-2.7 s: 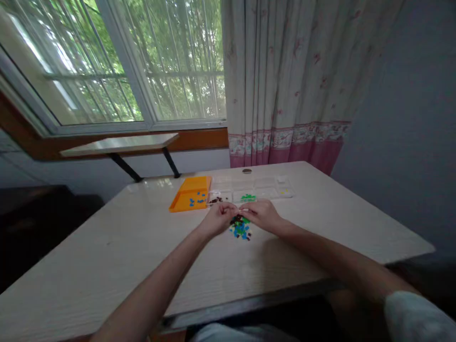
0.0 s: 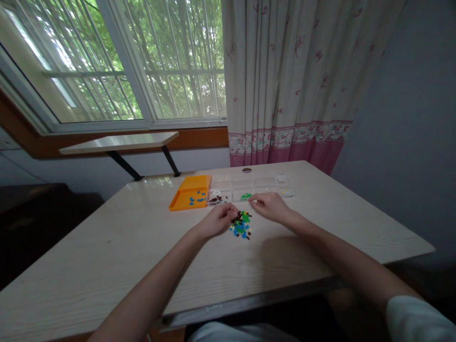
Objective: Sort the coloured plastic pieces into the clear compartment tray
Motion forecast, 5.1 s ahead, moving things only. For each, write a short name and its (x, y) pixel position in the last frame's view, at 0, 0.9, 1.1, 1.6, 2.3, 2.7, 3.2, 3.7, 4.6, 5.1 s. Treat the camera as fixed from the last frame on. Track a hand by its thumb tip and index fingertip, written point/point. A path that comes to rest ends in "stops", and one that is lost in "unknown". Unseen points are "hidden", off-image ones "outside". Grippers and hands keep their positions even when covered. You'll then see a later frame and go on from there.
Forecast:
small brown plastic piece: hidden (240, 213) (240, 212) (240, 211) (234, 202) (221, 191) (220, 190) hidden hidden hidden
small brown plastic piece: hidden hidden hidden hidden hidden hidden hidden hidden (234, 200) (228, 193)
left hand: (239, 213)/(237, 217) (242, 215)/(240, 214) (241, 215)/(240, 215) (239, 212)/(240, 213) (231, 205)/(233, 204) (220, 194)/(220, 192) (217, 193)/(218, 191) (217, 198)/(219, 197) (232, 204)/(232, 202) (225, 198)/(225, 195)
right hand: (253, 202)/(249, 201) (245, 213)/(244, 212) (244, 213)/(242, 211) (243, 213)/(244, 210) (248, 209)/(247, 207) (254, 217)/(251, 216) (253, 216)/(250, 217) (251, 206)/(249, 207) (249, 210)/(248, 210) (250, 214)/(247, 212)

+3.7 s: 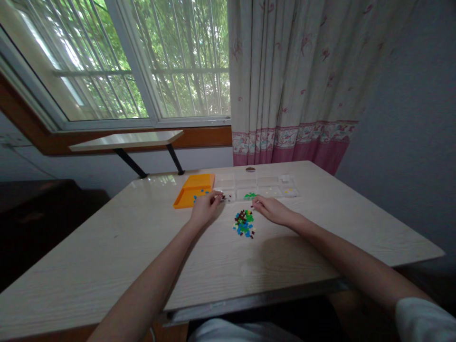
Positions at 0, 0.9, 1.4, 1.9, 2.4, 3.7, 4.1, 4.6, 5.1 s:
small brown plastic piece: hidden (238, 199) (232, 192) (233, 192) (234, 193) hidden hidden hidden hidden
small yellow plastic piece: hidden hidden hidden hidden hidden (246, 212) (246, 209) (253, 198) (261, 189)
left hand: (221, 196)/(222, 195) (235, 202)/(236, 200) (229, 197)/(229, 194) (230, 198)/(231, 195) (230, 198)/(230, 195) (246, 215)/(246, 215) (244, 211)/(244, 212) (236, 206)/(238, 207) (233, 214)/(238, 212)
right hand: (254, 205)/(253, 206) (253, 209)/(251, 209) (253, 213)/(250, 211) (253, 213)/(251, 212) (253, 214)/(250, 213) (251, 214)/(248, 213) (250, 211)/(248, 210) (255, 200)/(254, 198) (265, 192)/(263, 190)

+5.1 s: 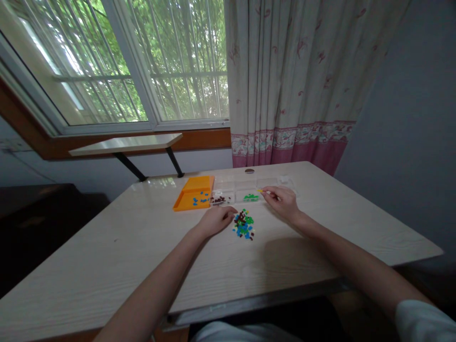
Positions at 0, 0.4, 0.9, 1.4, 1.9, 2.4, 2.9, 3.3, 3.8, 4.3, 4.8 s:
small yellow plastic piece: (260, 191) (261, 191) (276, 181) (290, 187) hidden hidden hidden hidden hidden hidden hidden
small white plastic piece: hidden hidden hidden hidden hidden (244, 211) (245, 212) (246, 212) (257, 195) (262, 191) (262, 191)
left hand: (233, 216)/(237, 213) (234, 217)/(239, 215) (234, 217)/(236, 217) (235, 217)/(236, 216) (234, 214)/(233, 214) (241, 212)/(242, 212) (243, 213)/(243, 213) (243, 213)/(243, 213) (235, 213)/(237, 214) (234, 216)/(237, 216) (234, 216)/(237, 217)
right hand: (264, 193)/(262, 192) (264, 194)/(262, 192) (279, 184)/(278, 181) (292, 186)/(292, 186) (268, 197)/(266, 197) (249, 216)/(246, 212) (248, 215)/(246, 212) (249, 214)/(247, 212) (259, 199)/(257, 195) (264, 195)/(262, 191) (264, 195)/(263, 191)

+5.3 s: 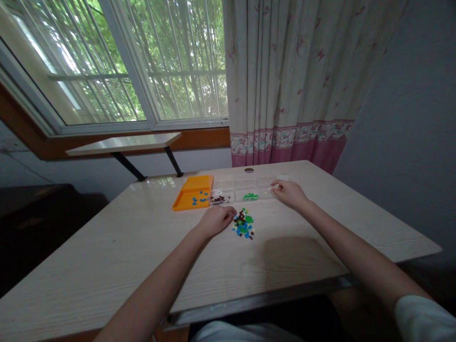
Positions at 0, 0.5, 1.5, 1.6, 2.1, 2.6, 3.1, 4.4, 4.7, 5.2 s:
small blue plastic piece: hidden hidden (245, 213) (245, 213) (238, 203) (233, 196) (233, 196) hidden hidden hidden
left hand: (233, 215)/(235, 215) (234, 214)/(234, 215) (243, 217)/(243, 216) (243, 217)/(243, 216) (235, 206)/(236, 205) (230, 202)/(230, 200) (230, 202)/(230, 201) (213, 194)/(212, 195) (245, 216)/(245, 216) (245, 215)/(244, 215)
right hand: (274, 188)/(272, 186) (253, 211)/(250, 210) (249, 215)/(246, 212) (249, 215)/(246, 212) (252, 210)/(248, 208) (253, 213)/(250, 211) (253, 213)/(250, 211) (250, 211)/(253, 212) (248, 209)/(252, 212) (246, 213)/(250, 216)

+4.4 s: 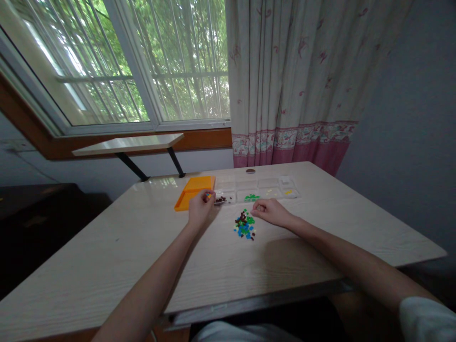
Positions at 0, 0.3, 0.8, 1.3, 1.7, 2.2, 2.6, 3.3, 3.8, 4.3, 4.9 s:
small yellow plastic piece: hidden hidden hidden hidden (246, 211) (247, 211) (251, 205) (264, 191) (264, 191) (264, 191) (290, 188)
left hand: (215, 195)/(214, 196) (247, 217)/(246, 217) (247, 215)/(246, 216) (248, 215)/(247, 216) (246, 213)/(245, 214) (245, 214)/(245, 215) (243, 210)/(242, 209) (236, 218)/(244, 214) (236, 216)/(239, 216) (235, 216)/(237, 216) (235, 212)/(237, 214)
right hand: (252, 212)/(255, 213) (250, 210)/(254, 213) (248, 214)/(252, 216) (248, 213)/(252, 216) (250, 211)/(249, 212) (249, 214)/(249, 213) (253, 207)/(252, 207) (267, 193)/(266, 191) (266, 194)/(265, 192) (267, 194)/(265, 192) (293, 188)/(292, 189)

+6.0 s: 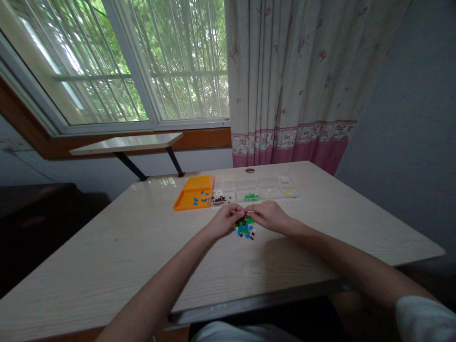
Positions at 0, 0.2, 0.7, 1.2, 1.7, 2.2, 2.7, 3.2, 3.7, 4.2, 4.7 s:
small brown plastic piece: (245, 212) (245, 211) (246, 210) (245, 209) (238, 199) (237, 198) (223, 194) hidden hidden hidden hidden
left hand: (246, 212)/(245, 217) (246, 212)/(244, 215) (245, 211)/(244, 211) (243, 210)/(243, 210) (236, 201)/(237, 200) (235, 200)/(236, 199) (222, 196)/(222, 196) (228, 203)/(229, 201) (245, 214)/(247, 213) (244, 211)/(244, 210) (243, 209)/(244, 208)

